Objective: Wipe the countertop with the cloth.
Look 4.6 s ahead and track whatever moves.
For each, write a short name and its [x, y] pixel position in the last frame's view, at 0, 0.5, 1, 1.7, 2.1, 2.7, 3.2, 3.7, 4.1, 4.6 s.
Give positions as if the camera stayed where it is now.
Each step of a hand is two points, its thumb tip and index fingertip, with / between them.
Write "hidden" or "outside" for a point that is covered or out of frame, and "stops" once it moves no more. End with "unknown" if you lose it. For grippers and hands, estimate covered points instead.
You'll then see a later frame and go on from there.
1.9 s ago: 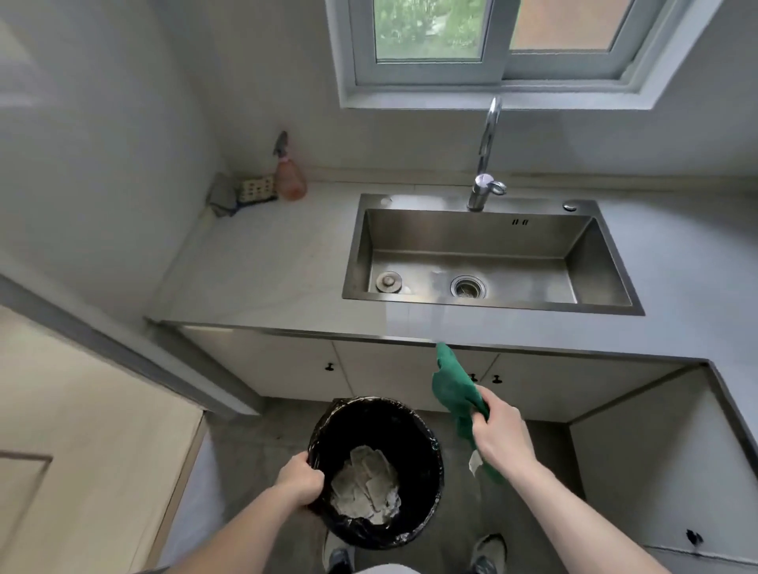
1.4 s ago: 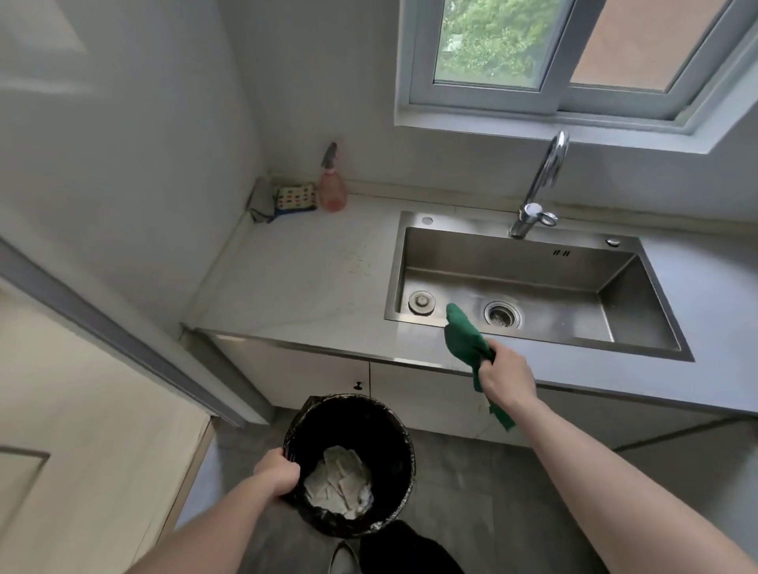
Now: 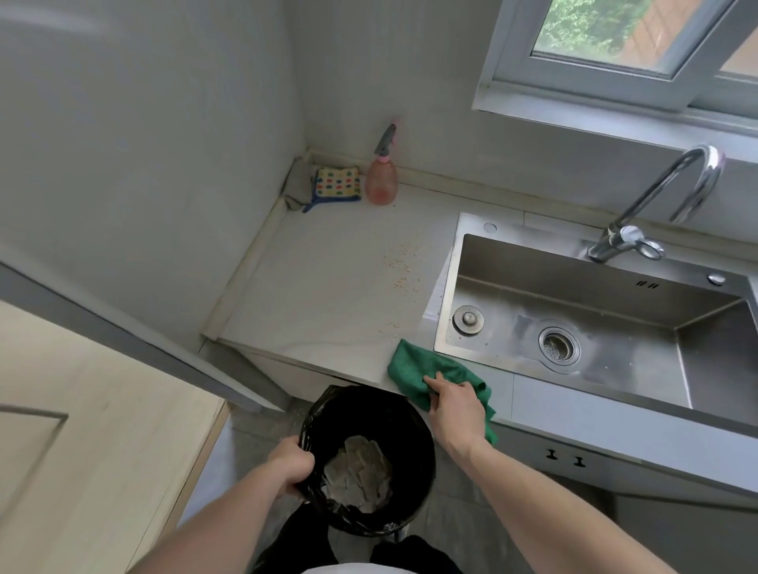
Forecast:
green cloth: [436, 378] [377, 393] [423, 298] [359, 395] [398, 302] [411, 247] [381, 329] [340, 352] [404, 236] [409, 220]
black lined trash bin: [366, 459] [361, 460] [356, 456] [341, 456] [339, 452] [327, 446] [331, 447] [326, 448] [321, 445] [316, 444]
left hand: [308, 463]/[314, 450] [303, 462]/[311, 449] [297, 457]/[307, 440] [279, 448]/[294, 430] [271, 444]/[288, 427] [273, 420]/[287, 410] [272, 426]/[288, 417] [263, 429]/[282, 419] [263, 422]/[279, 413] [261, 412]/[275, 408]
right hand: [436, 390]/[426, 375] [405, 395]/[392, 379] [449, 310]/[441, 302] [373, 404]/[348, 390] [421, 311]/[406, 294] [414, 268]/[408, 247] [387, 344]/[369, 329] [370, 356]/[352, 342] [425, 251]/[414, 233] [408, 230]/[406, 216]

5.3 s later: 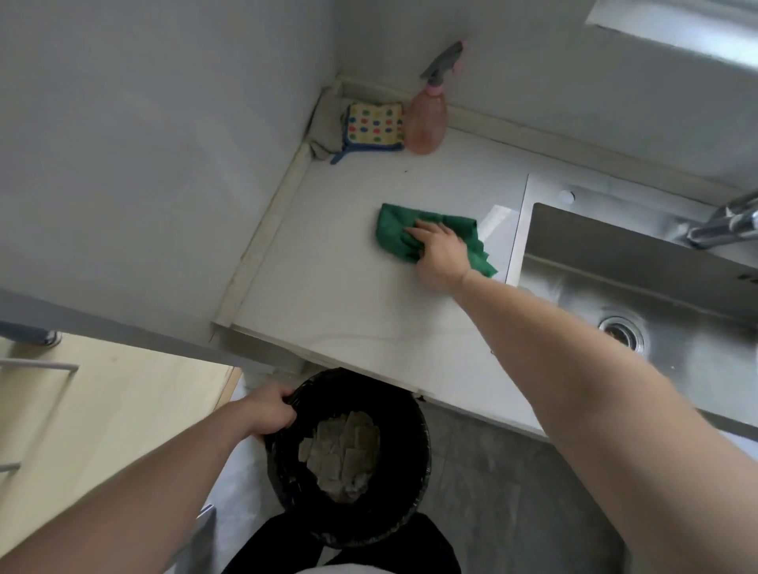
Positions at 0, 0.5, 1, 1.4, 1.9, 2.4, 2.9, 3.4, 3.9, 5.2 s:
green cloth: [426, 236] [382, 393] [469, 270] [433, 360] [483, 236] [486, 182] [435, 339] [491, 384] [547, 416] [734, 461]
black lined trash bin: [348, 457] [353, 465] [362, 467] [371, 468] [371, 469] [365, 460] [385, 469] [436, 489] [459, 501] [601, 550]
left hand: [285, 419]/[300, 415] [286, 434]/[306, 422] [293, 439]/[315, 426] [299, 447]/[321, 433] [297, 453]/[316, 435] [299, 427]/[312, 418] [316, 453]/[327, 445] [363, 497]/[376, 485] [387, 498]/[403, 492] [527, 552]/[540, 545]
right hand: [421, 257]/[406, 231] [392, 414]/[366, 390] [499, 298]/[481, 264] [432, 386]/[411, 358] [516, 258]/[497, 228] [487, 201]/[483, 182] [442, 353]/[422, 335] [531, 402]/[507, 375] [550, 444]/[528, 404] [731, 479]/[708, 442]

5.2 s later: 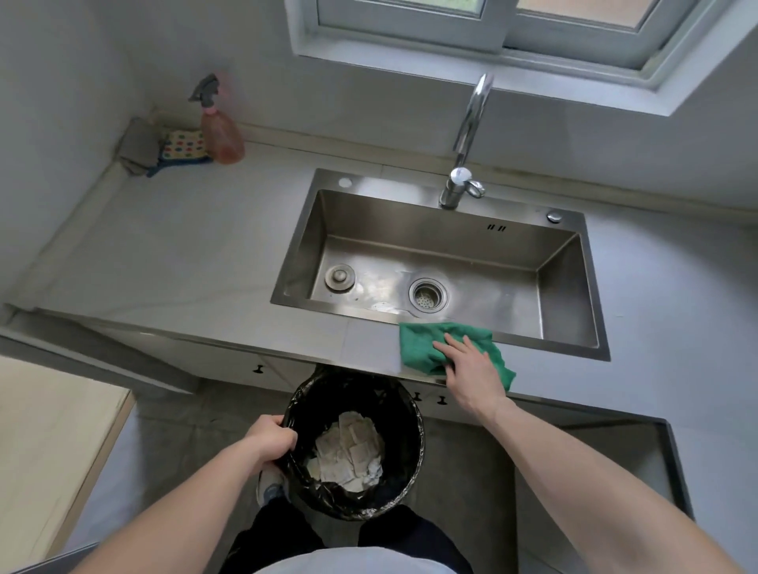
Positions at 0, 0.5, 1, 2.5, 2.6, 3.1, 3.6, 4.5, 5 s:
green cloth: [450, 350] [362, 337] [420, 353] [467, 327] [468, 326] [369, 380] [468, 337] [589, 370] [617, 385]
black lined trash bin: [353, 441] [364, 446] [352, 442] [356, 444] [357, 445] [347, 445] [355, 446] [434, 460] [518, 471]
left hand: [283, 450]/[298, 445] [301, 451]/[314, 440] [289, 447]/[301, 442] [294, 437]/[305, 437] [294, 439]/[305, 437] [284, 443]/[298, 440] [289, 442]/[305, 439] [373, 447]/[389, 444] [456, 470]/[469, 468]
right hand: [448, 364]/[435, 341] [356, 353]/[347, 333] [409, 367]/[407, 342] [480, 329]/[473, 312] [481, 333]/[475, 319] [369, 386]/[359, 378] [479, 345]/[479, 324] [604, 384]/[597, 359] [608, 392]/[596, 373]

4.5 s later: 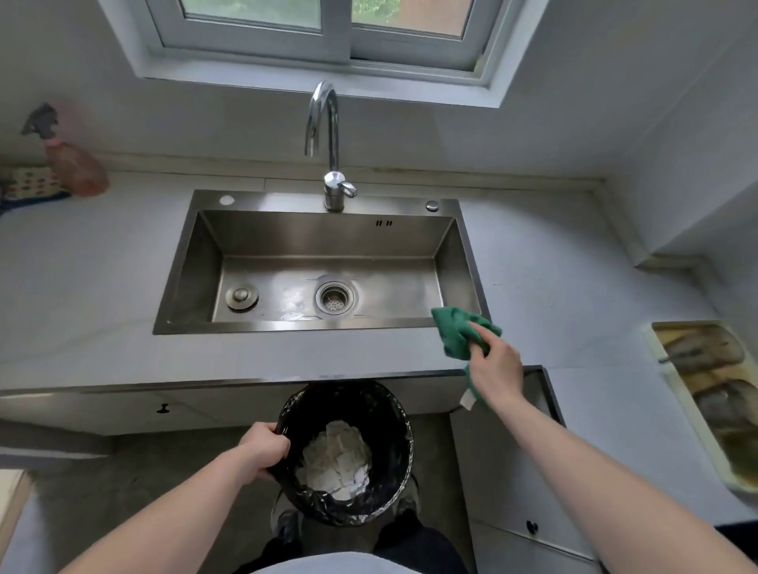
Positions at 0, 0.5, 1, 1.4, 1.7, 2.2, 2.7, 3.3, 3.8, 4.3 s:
green cloth: [462, 334] [498, 344] [466, 356] [589, 304] [576, 304] [557, 328] [505, 398] [560, 256] [546, 290] [521, 377]
black lined trash bin: [342, 451] [423, 441] [439, 441] [456, 439] [470, 437] [489, 434] [502, 434] [509, 431] stops
left hand: [278, 455]/[296, 447] [364, 455]/[377, 450] [384, 444]/[397, 438] [400, 441]/[414, 435] [416, 442]/[428, 439] [436, 439]/[448, 433] [449, 435]/[460, 428] [454, 429]/[466, 424] stops
right hand: [474, 344]/[467, 323] [491, 352]/[481, 337] [479, 362]/[466, 345] [600, 311]/[593, 295] [582, 304]/[577, 294] [552, 335]/[540, 317] [527, 394]/[504, 381] [577, 263]/[566, 249] [551, 301]/[530, 279] [534, 386]/[502, 374]

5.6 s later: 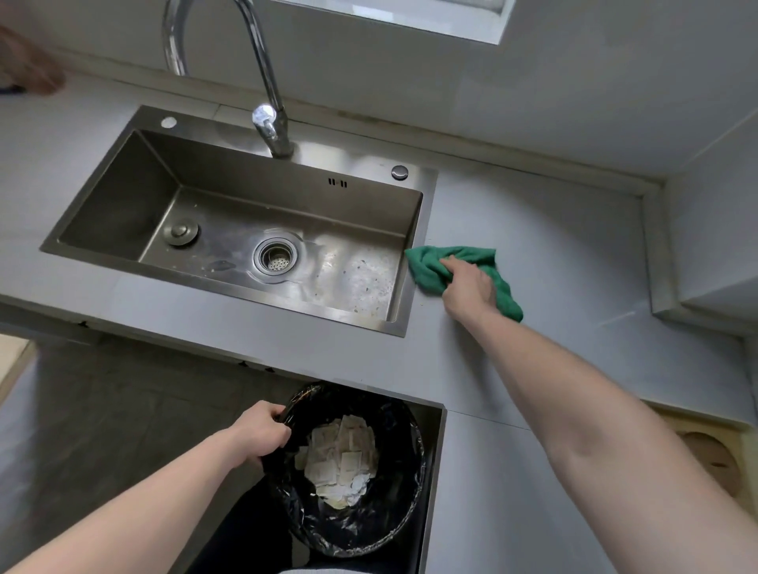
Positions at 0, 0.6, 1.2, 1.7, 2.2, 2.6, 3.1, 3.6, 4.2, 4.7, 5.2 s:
green cloth: [459, 273] [395, 359] [397, 368] [372, 392] [478, 288] [458, 328] [364, 424] [526, 253] [492, 206] [457, 232] [418, 341]
left hand: [277, 438]/[285, 436] [274, 440]/[286, 440] [270, 441]/[290, 440] [272, 444]/[291, 442] [272, 441]/[294, 440] [274, 446]/[296, 442] [275, 444]/[291, 444] [275, 440]/[293, 441] [281, 423]/[293, 424] [284, 426]/[296, 431] [282, 431]/[295, 433]
right hand: [457, 289]/[443, 257] [411, 375]/[390, 355] [414, 365]/[399, 335] [388, 410]/[378, 391] [489, 295]/[484, 273] [463, 351]/[461, 324] [384, 425]/[369, 395] [541, 266]/[541, 240] [496, 212]/[490, 205] [458, 249]/[447, 225] [425, 358]/[406, 330]

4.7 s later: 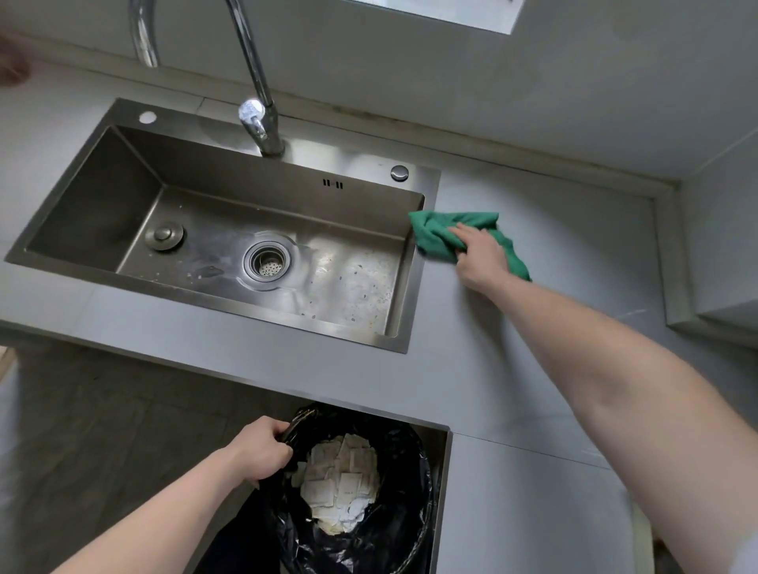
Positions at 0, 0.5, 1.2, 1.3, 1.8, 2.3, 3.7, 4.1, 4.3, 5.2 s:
green cloth: [462, 238] [422, 359] [514, 319] [509, 324] [367, 442] [508, 359] [541, 418] [367, 454] [410, 424] [632, 295]
black lined trash bin: [349, 490] [348, 505] [353, 504] [353, 504] [348, 506] [352, 508] [355, 503] stops
left hand: [278, 455]/[291, 460] [275, 462]/[290, 465] [279, 466]/[297, 468] [279, 466]/[295, 469] [285, 464]/[305, 464] [283, 470]/[301, 470] [292, 464]/[311, 460] [290, 463]/[313, 462] [289, 463]/[309, 464] [295, 454]/[305, 458]
right hand: [463, 256]/[451, 229] [430, 379]/[409, 347] [518, 343]/[507, 308] [507, 345]/[502, 312] [391, 463]/[365, 430] [540, 378]/[521, 344] [540, 444]/[551, 419] [399, 476]/[393, 441] [438, 452]/[436, 417] [635, 305]/[648, 297]

